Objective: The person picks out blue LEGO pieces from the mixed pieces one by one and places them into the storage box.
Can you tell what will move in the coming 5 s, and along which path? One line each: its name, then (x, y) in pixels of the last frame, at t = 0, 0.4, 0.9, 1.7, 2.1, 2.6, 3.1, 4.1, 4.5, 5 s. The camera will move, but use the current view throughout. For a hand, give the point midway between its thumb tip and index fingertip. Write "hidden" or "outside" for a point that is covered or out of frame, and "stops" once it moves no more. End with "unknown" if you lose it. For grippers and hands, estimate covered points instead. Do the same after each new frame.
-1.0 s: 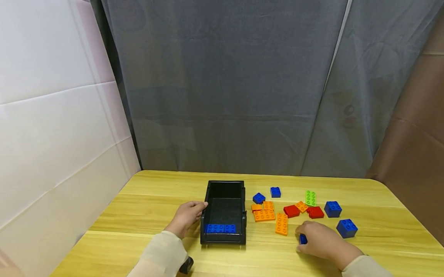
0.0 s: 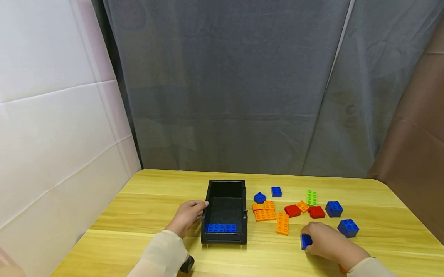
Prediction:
flat blue square LEGO brick: (307, 241) (307, 240) (304, 237) (285, 232) (278, 230) (266, 230) (250, 225) (228, 216) (224, 214) (220, 213)
right hand: (292, 242) (292, 241) (289, 238) (272, 233) (265, 232) (253, 231) (237, 226) (215, 216) (211, 214) (207, 212)

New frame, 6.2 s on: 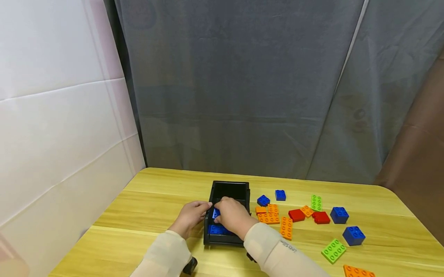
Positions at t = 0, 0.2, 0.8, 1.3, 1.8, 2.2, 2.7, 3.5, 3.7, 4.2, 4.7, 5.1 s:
right hand: (205, 214) (205, 215) (204, 219) (204, 220) (204, 219) (205, 220) (204, 220) (203, 218) (203, 220) (204, 226) (211, 229) (221, 229)

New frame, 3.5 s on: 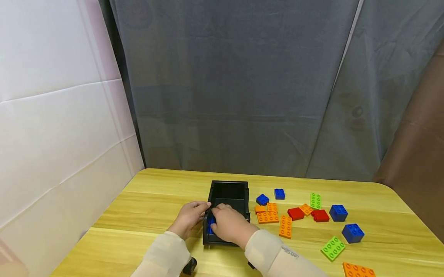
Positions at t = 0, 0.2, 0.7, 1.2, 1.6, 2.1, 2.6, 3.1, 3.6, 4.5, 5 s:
right hand: (202, 218) (202, 220) (204, 226) (210, 229) (220, 229) (239, 228) (260, 225) (285, 222) (306, 227) (329, 232) (334, 230)

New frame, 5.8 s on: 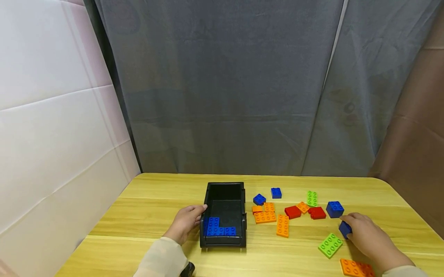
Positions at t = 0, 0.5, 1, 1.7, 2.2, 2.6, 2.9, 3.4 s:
tall blue square LEGO brick: (348, 229) (348, 229) (347, 229) (336, 222) (323, 218) (308, 214) (293, 210) (278, 205)
right hand: (332, 226) (332, 226) (333, 225) (322, 220) (307, 217) (293, 214) (281, 209) (267, 204)

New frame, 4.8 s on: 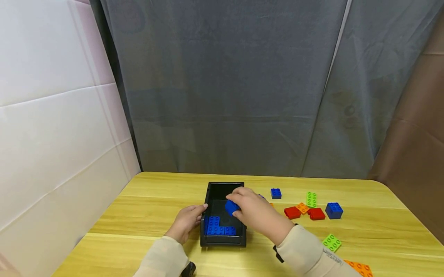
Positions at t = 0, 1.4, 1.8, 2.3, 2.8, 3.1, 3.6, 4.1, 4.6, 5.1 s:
tall blue square LEGO brick: (232, 207) (224, 216) (223, 217) (223, 218) (223, 219) (222, 219) hidden hidden hidden hidden
right hand: (221, 205) (212, 215) (213, 215) (212, 217) (212, 218) (212, 219) (210, 220) (210, 220) (210, 220) (207, 219)

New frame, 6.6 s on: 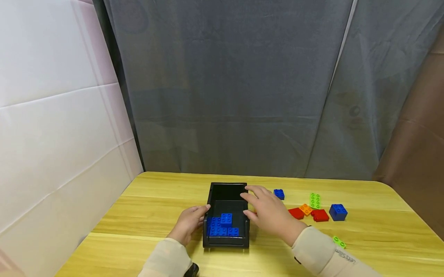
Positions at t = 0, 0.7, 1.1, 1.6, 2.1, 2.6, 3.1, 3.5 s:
right hand: (233, 203) (260, 197) (276, 196) (294, 197) (308, 200) (315, 204) (318, 205) (322, 207)

